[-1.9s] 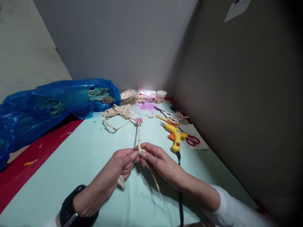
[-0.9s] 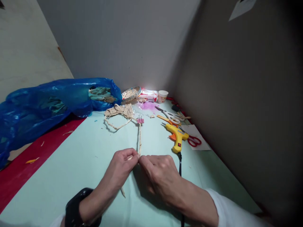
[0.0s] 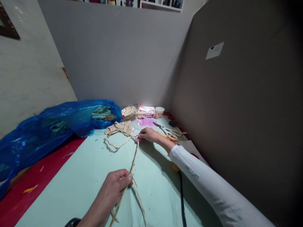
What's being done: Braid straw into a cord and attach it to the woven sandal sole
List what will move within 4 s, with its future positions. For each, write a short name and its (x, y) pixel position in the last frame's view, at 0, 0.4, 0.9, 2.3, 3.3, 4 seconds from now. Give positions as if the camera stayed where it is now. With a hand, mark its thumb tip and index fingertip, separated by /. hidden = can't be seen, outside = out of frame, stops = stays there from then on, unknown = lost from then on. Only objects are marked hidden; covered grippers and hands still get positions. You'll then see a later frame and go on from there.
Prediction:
braided straw cord: (136, 151) (135, 150) (135, 148) (138, 125) (136, 125) (133, 123)
pink binder clip: (139, 139) (139, 141) (139, 139) (149, 126) (142, 136) (138, 137)
left hand: (135, 172)/(131, 185) (126, 170)/(122, 179) (124, 167)/(119, 177) (138, 144)/(136, 149) stops
right hand: (137, 136)/(138, 135) (137, 137)/(138, 136) (137, 134)/(138, 133) (150, 123)/(150, 125) (142, 133)/(142, 134) (139, 133)/(138, 135)

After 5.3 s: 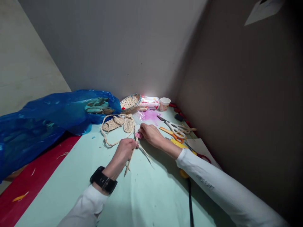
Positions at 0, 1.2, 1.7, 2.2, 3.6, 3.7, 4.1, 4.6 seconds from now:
braided straw cord: (133, 121) (134, 123) (134, 125) (135, 126) stops
left hand: (139, 142)/(137, 147) (142, 147)/(141, 145) (142, 150)/(140, 145) (137, 147)/(137, 154) (144, 149)/(140, 155) unknown
right hand: (140, 130)/(141, 132) (148, 139)/(145, 134) (141, 145)/(139, 153) (142, 146)/(139, 152) (146, 152)/(141, 156) (147, 153)/(144, 155) (140, 158)/(139, 158) (143, 146)/(142, 150)

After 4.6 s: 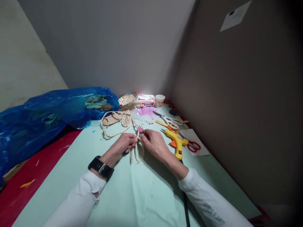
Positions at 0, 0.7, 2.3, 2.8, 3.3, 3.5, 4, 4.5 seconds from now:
left hand: (141, 139)/(141, 139) (138, 140)/(137, 147) unknown
right hand: (141, 136)/(140, 140) (141, 140)/(139, 144) (144, 141)/(141, 145) (139, 150)/(136, 148) (139, 140)/(139, 147) (140, 140)/(139, 148) (142, 141)/(140, 147) (141, 138)/(140, 145)

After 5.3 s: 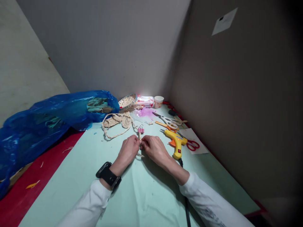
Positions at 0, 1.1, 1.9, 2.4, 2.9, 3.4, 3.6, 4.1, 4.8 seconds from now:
left hand: (143, 141)/(141, 141) (141, 145)/(139, 148) (143, 152)/(145, 156) (144, 141)/(142, 146) (142, 144)/(140, 148) (139, 146)/(136, 149) (140, 146)/(137, 148) (141, 147)/(141, 152) (143, 151)/(141, 155)
right hand: (144, 143)/(142, 147) (141, 141)/(141, 147) (142, 143)/(143, 149) (141, 141)/(141, 147) (145, 145)/(143, 150) (140, 156)/(137, 156) (140, 149)/(140, 152) (140, 143)/(139, 150) (141, 144)/(141, 147)

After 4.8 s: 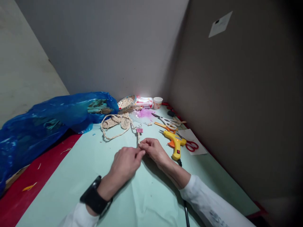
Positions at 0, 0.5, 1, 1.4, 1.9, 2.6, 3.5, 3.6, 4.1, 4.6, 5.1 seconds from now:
left hand: (141, 152)/(139, 156) (141, 145)/(138, 152) unknown
right hand: (139, 145)/(139, 148) (140, 146)/(139, 148) (143, 152)/(140, 153) (139, 156)/(137, 157) (137, 145)/(141, 154) (139, 145)/(139, 151) (138, 147)/(139, 152) (138, 147)/(139, 152) (144, 149)/(142, 150) (141, 159)/(137, 159) (136, 147)/(138, 154)

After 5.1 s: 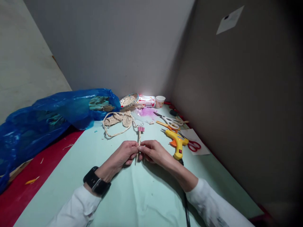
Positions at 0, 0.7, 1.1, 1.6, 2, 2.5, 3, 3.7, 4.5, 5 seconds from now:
left hand: (143, 148)/(140, 153) (142, 155)/(142, 159) (140, 143)/(140, 148) (142, 148)/(140, 152) (139, 150)/(138, 154) (140, 148)/(138, 151) (141, 150)/(141, 154) (141, 153)/(145, 157) (140, 150)/(140, 150) (138, 152)/(141, 149)
right hand: (138, 145)/(140, 152) (141, 146)/(139, 152) (141, 145)/(140, 150) (143, 149)/(139, 152) (143, 155)/(140, 157) (140, 155)/(138, 157) (140, 147)/(141, 155) (142, 149)/(142, 156) (142, 150)/(143, 157) (144, 151)/(141, 152)

